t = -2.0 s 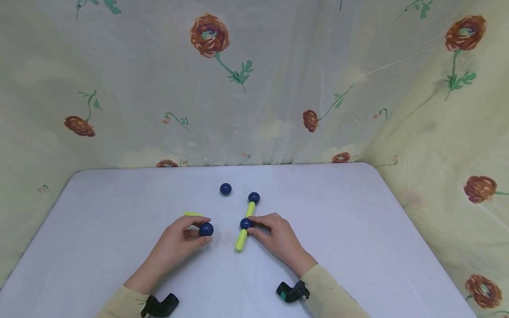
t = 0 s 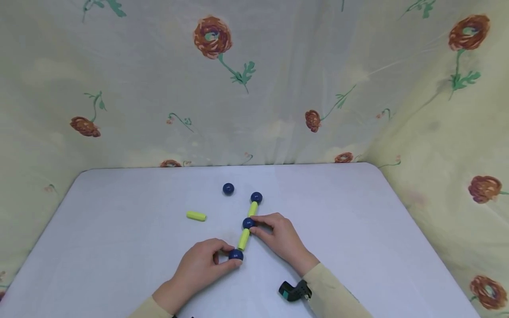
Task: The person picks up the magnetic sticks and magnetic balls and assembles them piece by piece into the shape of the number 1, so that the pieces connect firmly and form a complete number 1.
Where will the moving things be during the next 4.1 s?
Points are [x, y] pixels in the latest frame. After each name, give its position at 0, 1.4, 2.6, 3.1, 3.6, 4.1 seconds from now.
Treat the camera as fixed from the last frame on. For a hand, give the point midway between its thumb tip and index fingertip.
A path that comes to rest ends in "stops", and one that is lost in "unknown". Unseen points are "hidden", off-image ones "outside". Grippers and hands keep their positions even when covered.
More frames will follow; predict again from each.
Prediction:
dark blue magnetic ball: [235, 256] [236, 253] [235, 246] [237, 241] [239, 240] [241, 234]
dark blue magnetic ball: [248, 223] [248, 223] [247, 216] [250, 212] [250, 211] [253, 207]
dark blue magnetic ball: [256, 197] [256, 197] [257, 193] [260, 190] [260, 188] [264, 185]
yellow-green magnetic stick: [253, 209] [253, 209] [253, 203] [256, 199] [256, 198] [259, 194]
yellow-green magnetic stick: [243, 239] [243, 239] [242, 231] [244, 226] [245, 225] [248, 220]
left hand: [245, 250] [245, 247] [242, 240] [222, 224] [203, 210] [203, 215]
right hand: [256, 220] [255, 218] [253, 212] [256, 208] [257, 207] [260, 203]

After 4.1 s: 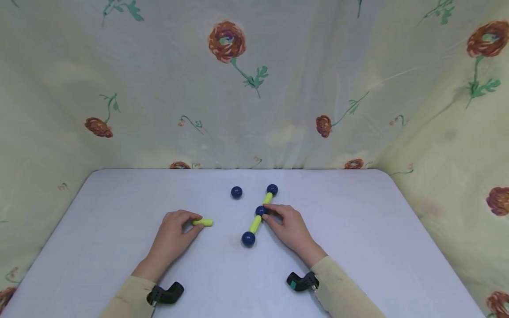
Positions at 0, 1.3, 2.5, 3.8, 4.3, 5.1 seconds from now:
yellow-green magnetic stick: [203, 223] [218, 239] [230, 250] [238, 250] stops
left hand: [211, 218] [228, 235] [238, 246] [246, 246] stops

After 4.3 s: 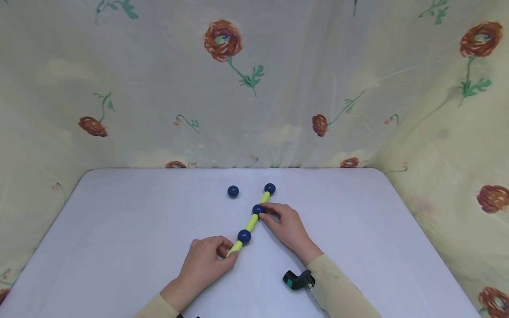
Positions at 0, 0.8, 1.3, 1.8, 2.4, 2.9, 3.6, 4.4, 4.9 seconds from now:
left hand: [243, 244] [243, 244] [243, 243] [242, 244] [243, 244] [242, 243] [226, 207] [240, 189] [240, 188]
right hand: [265, 207] [268, 206] [257, 223] [251, 231] stops

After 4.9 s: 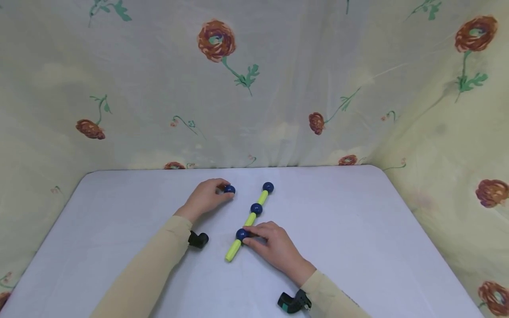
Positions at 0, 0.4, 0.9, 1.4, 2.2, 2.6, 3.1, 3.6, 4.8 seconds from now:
dark blue magnetic ball: [229, 190] [225, 189] [220, 194] [213, 200] [204, 219] [201, 233] [203, 241] [208, 251] [216, 265]
left hand: [239, 188] [235, 186] [230, 191] [224, 196] [215, 215] [212, 228] [214, 238] [218, 246] [226, 260]

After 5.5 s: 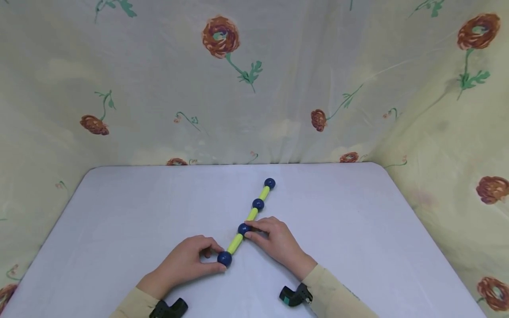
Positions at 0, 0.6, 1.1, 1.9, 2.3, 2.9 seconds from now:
dark blue magnetic ball: [243, 229] [243, 229] [244, 230] [241, 234] [234, 239] [226, 246]
dark blue magnetic ball: [224, 259] [226, 260] [225, 260] [227, 267] [224, 276] [225, 286]
yellow-green magnetic stick: [235, 244] [235, 244] [236, 244] [235, 250] [230, 257] [226, 265]
dark blue magnetic ball: [258, 204] [258, 204] [257, 204] [252, 206] [239, 209] [226, 215]
dark blue magnetic ball: [270, 184] [270, 184] [269, 184] [261, 183] [245, 184] [227, 188]
yellow-green magnetic stick: [264, 193] [264, 193] [264, 192] [257, 193] [242, 195] [227, 199]
yellow-green magnetic stick: [252, 215] [252, 215] [252, 217] [248, 219] [237, 223] [226, 230]
left hand: [233, 255] [233, 256] [234, 255] [234, 261] [232, 270] [231, 279]
right hand: [251, 224] [252, 223] [264, 201] [258, 202] [246, 205] [235, 209]

